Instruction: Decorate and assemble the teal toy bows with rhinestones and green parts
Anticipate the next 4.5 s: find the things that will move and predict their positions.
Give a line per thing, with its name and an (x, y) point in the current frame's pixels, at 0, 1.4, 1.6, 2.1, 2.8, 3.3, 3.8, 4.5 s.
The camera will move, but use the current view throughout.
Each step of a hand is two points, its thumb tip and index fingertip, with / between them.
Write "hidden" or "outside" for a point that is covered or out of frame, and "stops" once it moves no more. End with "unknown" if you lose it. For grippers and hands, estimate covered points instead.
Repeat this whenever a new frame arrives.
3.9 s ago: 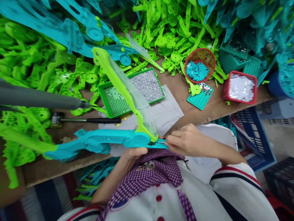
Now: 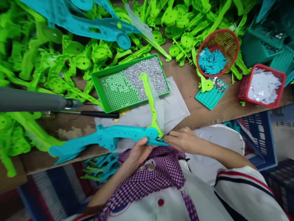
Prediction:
teal toy bow with green folding limbs: (107, 136) (111, 132) (111, 132) (121, 125) (119, 124) (123, 123) (78, 147) (113, 128)
grey corded electric screwdriver: (30, 100) (30, 100) (30, 100) (30, 100) (30, 100) hidden hidden (150, 94)
small thin hand screwdriver: (163, 139) (169, 106) (164, 104) hidden hidden hidden hidden hidden
left hand: (149, 137)/(151, 129) (154, 130)/(154, 128) (154, 130)/(155, 128) (165, 127)/(164, 125) (161, 123)/(161, 119) unknown
right hand: (166, 142)/(165, 140) (172, 104)/(167, 103) (168, 99)/(163, 102) (174, 95)/(179, 92) (185, 95)/(186, 92) (179, 91)/(187, 81) (106, 100)/(102, 69) (120, 117)/(132, 91)

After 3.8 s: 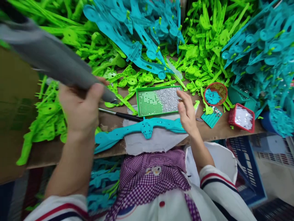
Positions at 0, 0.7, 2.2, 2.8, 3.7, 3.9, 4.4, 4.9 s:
grey corded electric screwdriver: hidden (196, 105) (203, 114) (204, 106) (214, 125) (211, 121) (209, 119) (213, 103)
right hand: (179, 103)/(175, 90) (182, 112)/(183, 102) (196, 121)/(187, 112) (196, 113)/(185, 104) (208, 133)/(192, 119) (204, 130)/(189, 120) (201, 126)/(189, 117) (201, 110)/(194, 113)

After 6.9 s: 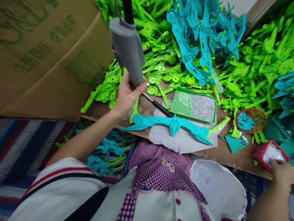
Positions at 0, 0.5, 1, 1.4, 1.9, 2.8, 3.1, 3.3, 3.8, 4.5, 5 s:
teal toy bow with green folding limbs: (174, 125) (174, 125) (174, 125) (174, 125) (174, 125) (175, 126) (177, 129) (178, 129) (181, 124) (175, 123) (172, 122)
grey corded electric screwdriver: (130, 52) (141, 56) (165, 40) stops
left hand: (148, 85)/(139, 76) (153, 90)/(146, 79) (163, 113)/(150, 97) (179, 130)/(178, 126) (157, 122)/(156, 119) (134, 116)/(126, 109) (127, 122)/(121, 116) (125, 123)/(129, 117) (125, 122)/(128, 113) (120, 110)/(125, 109) (123, 109)/(126, 105)

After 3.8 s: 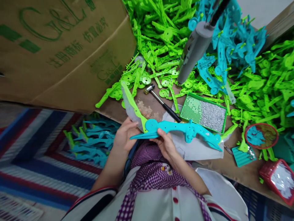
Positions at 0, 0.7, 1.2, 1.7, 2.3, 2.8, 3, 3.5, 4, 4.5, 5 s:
teal toy bow with green folding limbs: (190, 131) (185, 128) (182, 128) (184, 128) (194, 131) (180, 130) (183, 131) (183, 127) (180, 128) stops
small mallet with black grip: (163, 104) (163, 104) (163, 104) (163, 104) (163, 104) (163, 104) (163, 104) (164, 102) (174, 132) (217, 178) (216, 170)
left hand: (138, 123)/(141, 114) (133, 110)/(137, 109) (136, 110)/(139, 106) (139, 111)/(136, 103) (155, 104)/(137, 97) (183, 143)/(190, 136) (184, 142)/(191, 136) (181, 144)/(188, 133) (177, 137)/(186, 132) (176, 136)/(186, 135) (176, 135)/(185, 135)
right hand: (158, 130)/(156, 129) (222, 140)/(220, 136) (236, 137)/(237, 134) (241, 149)/(253, 150) (241, 151)/(257, 156) (224, 158)/(223, 161) (211, 155)/(208, 163) (167, 105)/(166, 105) (183, 142)/(180, 129) (213, 178)/(207, 175) (218, 176)/(211, 178)

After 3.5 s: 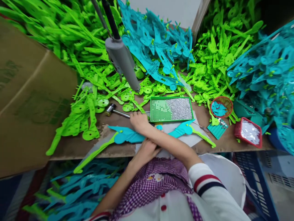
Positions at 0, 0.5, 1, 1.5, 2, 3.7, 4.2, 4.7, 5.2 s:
teal toy bow with green folding limbs: (158, 130) (157, 132) (157, 134) (158, 134) (161, 133) (152, 137) (158, 132) (164, 127) (161, 125)
small mallet with black grip: (129, 116) (141, 140) (204, 158) (201, 152) (196, 149) (129, 119) stops
left hand: (162, 146)/(164, 134) (156, 141)/(162, 134) (155, 141)/(163, 136) (155, 141)/(163, 136) (155, 141)/(164, 133) (61, 170)/(54, 167) unknown
right hand: (133, 117)/(133, 118) (151, 144)/(146, 134) (199, 160)/(195, 161) (203, 156)/(200, 162) (192, 155)/(189, 160) (126, 122)/(125, 116) (206, 135)/(204, 132) (176, 128)/(174, 122) (187, 129)/(185, 121)

